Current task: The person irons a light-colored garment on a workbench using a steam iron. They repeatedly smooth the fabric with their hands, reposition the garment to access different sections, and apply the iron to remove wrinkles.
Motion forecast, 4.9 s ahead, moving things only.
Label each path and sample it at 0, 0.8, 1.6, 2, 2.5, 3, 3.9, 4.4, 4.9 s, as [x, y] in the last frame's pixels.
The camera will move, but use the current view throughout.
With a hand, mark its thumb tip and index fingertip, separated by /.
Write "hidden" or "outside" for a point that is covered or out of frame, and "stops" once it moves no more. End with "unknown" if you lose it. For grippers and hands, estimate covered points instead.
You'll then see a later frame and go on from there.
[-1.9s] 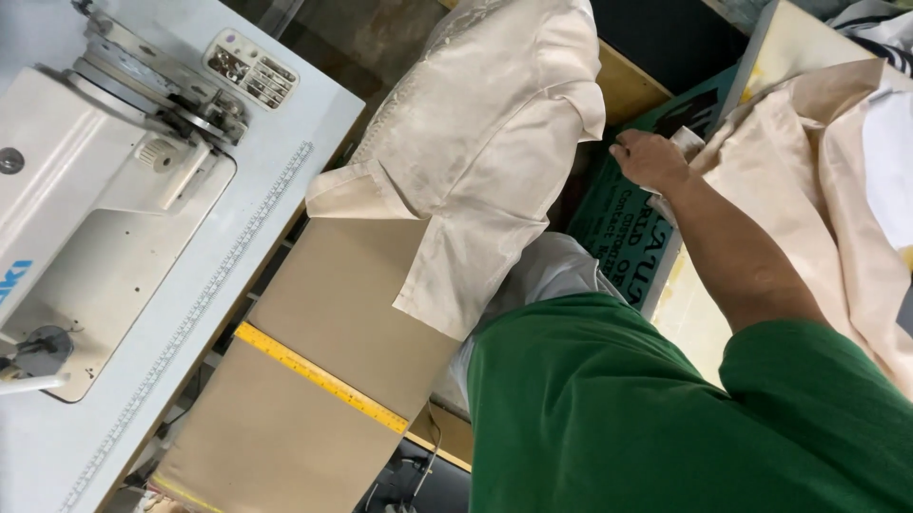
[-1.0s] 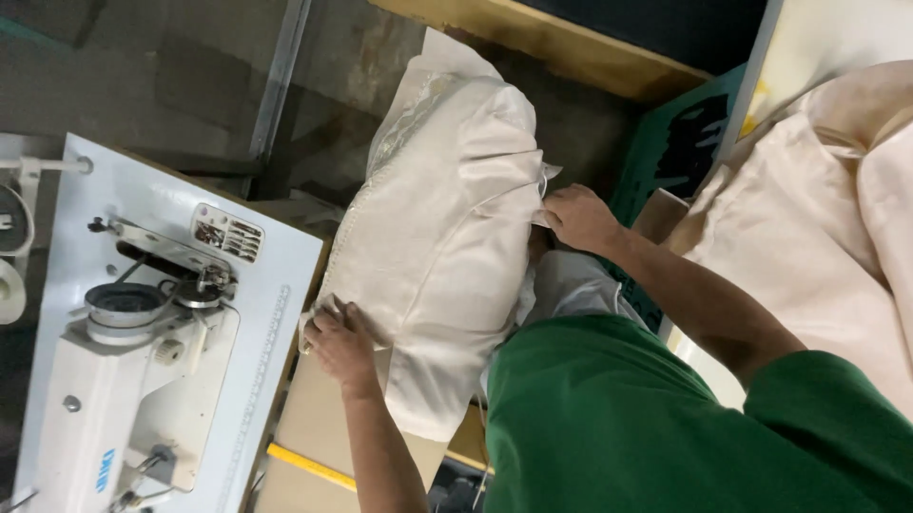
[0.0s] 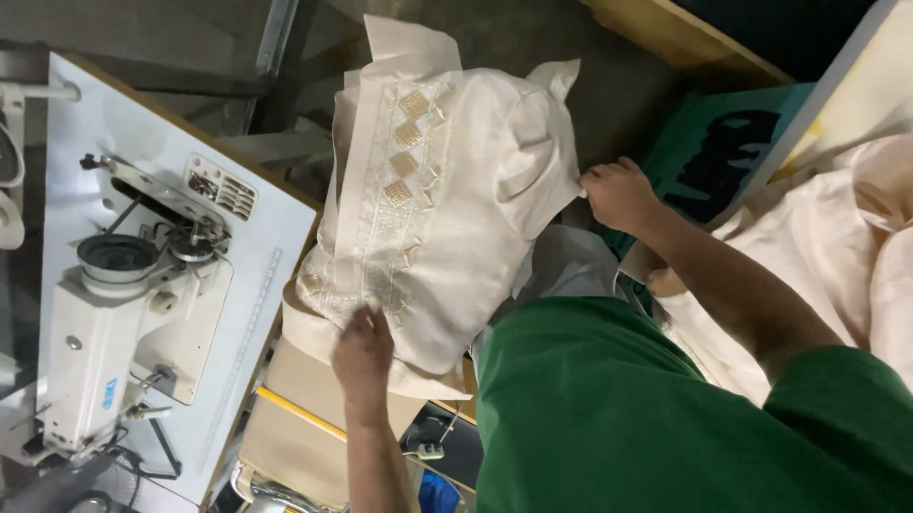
cream embroidered shirt: [435, 214] [442, 208] [428, 206] [431, 201] [433, 212] [433, 249] [450, 222] [431, 230] [422, 226]
left hand: [377, 313]/[373, 315] [425, 240]/[407, 239] [481, 273]/[464, 273] [417, 179]/[382, 177] [395, 265]/[332, 258] [404, 276]/[389, 253] [407, 329]/[378, 339] [367, 381]/[345, 379] [358, 299]/[317, 298]
right hand: [584, 182]/[594, 196] [565, 164]/[576, 165] [443, 237]/[464, 150] [452, 221]/[444, 168] [473, 235]/[462, 183] [530, 130]/[518, 96] [574, 116]/[575, 92] [483, 193]/[482, 168] [419, 115]/[428, 113]

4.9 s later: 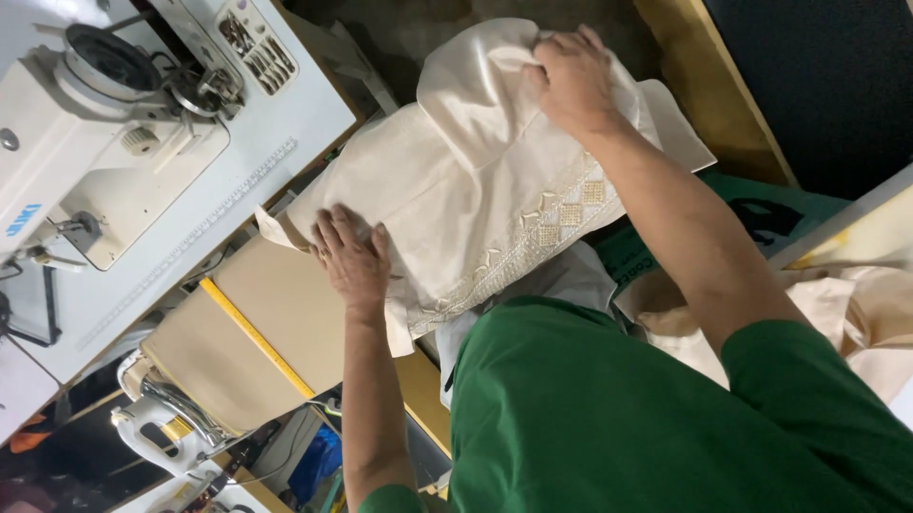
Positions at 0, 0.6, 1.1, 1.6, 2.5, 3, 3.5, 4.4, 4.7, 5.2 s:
white and chrome iron: [164, 430] [164, 430] [164, 430] [164, 430] [164, 430] [161, 426] [168, 419] [420, 234] [430, 217] [441, 221]
left hand: [378, 224]/[332, 206] [374, 212]/[348, 211] [316, 255]/[311, 257] [464, 193]/[441, 154] [272, 349]/[237, 340] [157, 436]/[142, 454] [178, 433]/[162, 416] [434, 250]/[403, 247] [445, 239]/[415, 238] [459, 238]/[426, 236]
right hand: [528, 64]/[537, 66] [648, 47]/[648, 72] [482, 178]/[487, 125] [495, 172]/[505, 118] [517, 180]/[523, 172] [565, 143]/[534, 140] [479, 170]/[469, 139] [474, 146]/[477, 82] [476, 136]/[482, 75] [502, 124]/[508, 66]

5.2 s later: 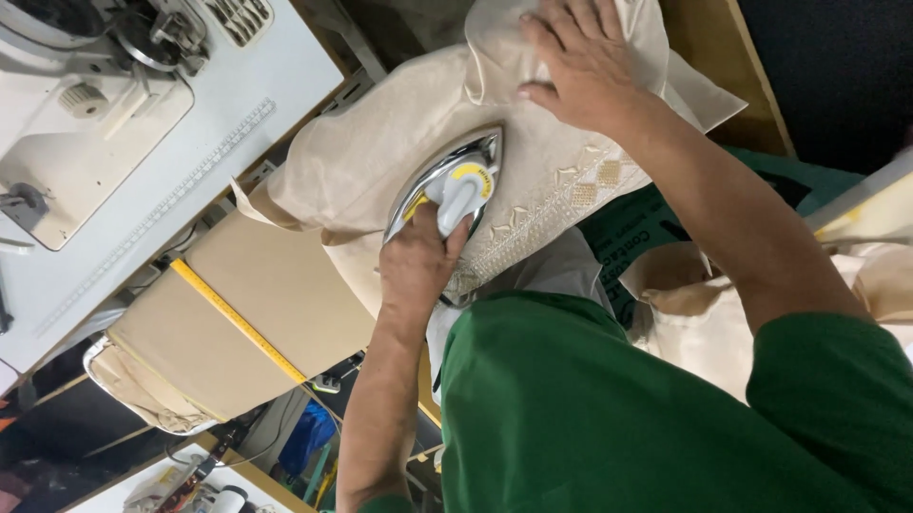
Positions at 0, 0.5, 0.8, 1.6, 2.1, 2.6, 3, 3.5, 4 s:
cream embroidered shirt: [506, 143] [506, 143] [516, 148] [477, 141] [466, 141] [466, 144] [490, 146] stops
white and chrome iron: [448, 197] [459, 165] [467, 158] [491, 167] [491, 158] [467, 187] [448, 201] [437, 201] [456, 184]
left hand: [469, 217]/[430, 214] [480, 191]/[439, 192] [484, 187]/[443, 178] [510, 192]/[470, 184] [510, 191]/[473, 184] [481, 220]/[443, 215] [463, 232]/[427, 226] [458, 237]/[422, 229] [476, 212]/[437, 211]
right hand: [517, 85]/[527, 14] [545, 61]/[555, 3] [540, 57]/[553, 3] [543, 3]/[568, 11] outside [531, 10]/outside [473, 88]/[485, 42] [474, 101]/[462, 22] [516, 49]/[513, 17]

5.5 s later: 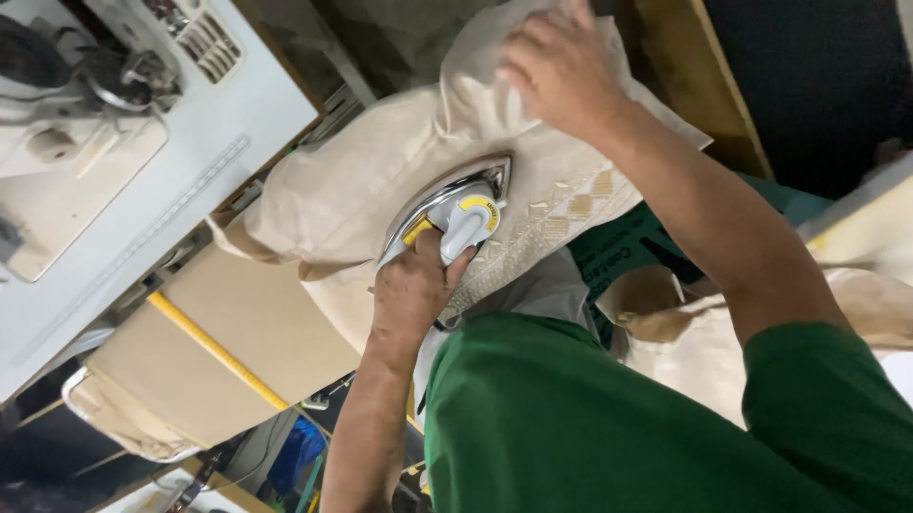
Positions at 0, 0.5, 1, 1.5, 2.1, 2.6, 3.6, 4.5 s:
white and chrome iron: [452, 228] [502, 190] [523, 178] [542, 151] [570, 110] [562, 161] [546, 182] [534, 227]
left hand: [472, 250]/[431, 242] [519, 225]/[487, 203] [550, 218]/[514, 198] [568, 191]/[528, 180] [605, 140]/[566, 139] [610, 178]/[572, 183] [583, 208]/[543, 211] [554, 251]/[522, 225]
right hand: [499, 67]/[508, 52] [523, 61]/[559, 68] [524, 52]/[569, 51] [558, 46]/[571, 54] outside/[639, 16] [715, 118]/[701, 132] [732, 134]/[727, 132] [727, 158]/[721, 146]

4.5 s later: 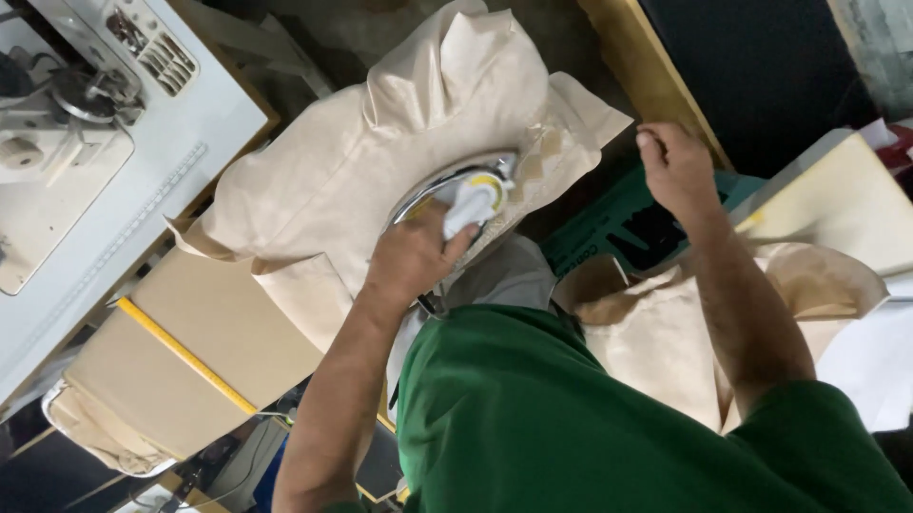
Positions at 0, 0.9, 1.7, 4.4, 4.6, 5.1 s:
cream embroidered shirt: [407, 171] [385, 183] [394, 181] [363, 217] [364, 207] [389, 196]
white and chrome iron: [456, 207] [410, 203] [469, 122] hidden [71, 462] [71, 462]
left hand: [474, 227]/[449, 207] [430, 223]/[403, 216] [506, 153]/[485, 150] [83, 392]/[47, 393] [149, 344]/[117, 328] [256, 248]/[236, 229]
right hand: [644, 139]/[640, 129] [478, 71]/[452, 54] [452, 43]/[469, 42] [444, 200]/[454, 204] [413, 100]/[424, 99] [442, 53]/[459, 72]

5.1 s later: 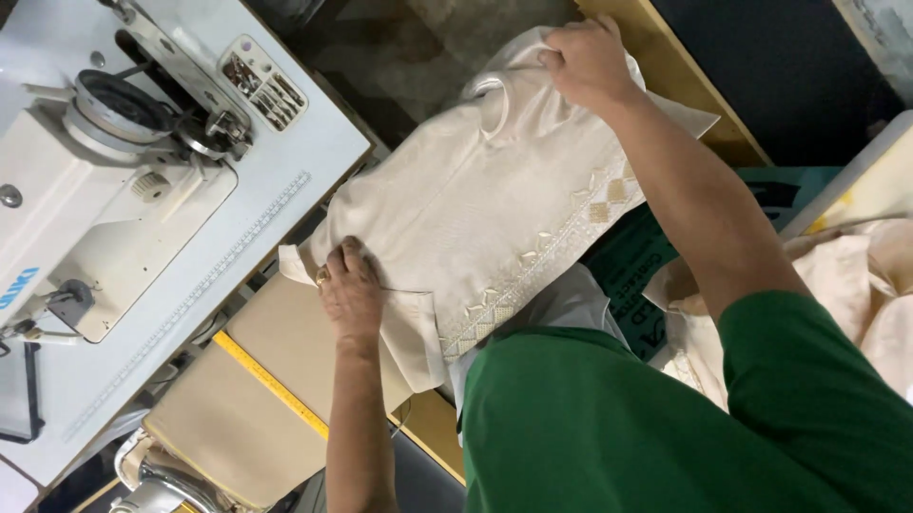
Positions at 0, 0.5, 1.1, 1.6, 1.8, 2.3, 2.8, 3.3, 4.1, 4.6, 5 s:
cream embroidered shirt: [485, 200] [490, 213] [495, 216] [490, 213] [497, 201] [499, 199] [495, 200] [496, 190] [478, 211] [430, 256] [441, 249]
left hand: [368, 257]/[347, 239] [389, 286]/[343, 268] [386, 301]/[338, 287] [415, 343]/[412, 339] [444, 363]/[441, 360] [443, 274]/[407, 246] [430, 265]/[384, 244] [447, 247]/[408, 217] [238, 463]/[193, 477] unknown
right hand: [549, 52]/[567, 68] [656, 167]/[653, 177] [621, 229]/[623, 213] [591, 217]/[589, 215] [612, 229]/[608, 232] [657, 134]/[647, 117] [637, 135]/[654, 159] [635, 97]/[649, 62] [482, 276]/[473, 235] [365, 386]/[336, 364] [387, 357]/[366, 338]

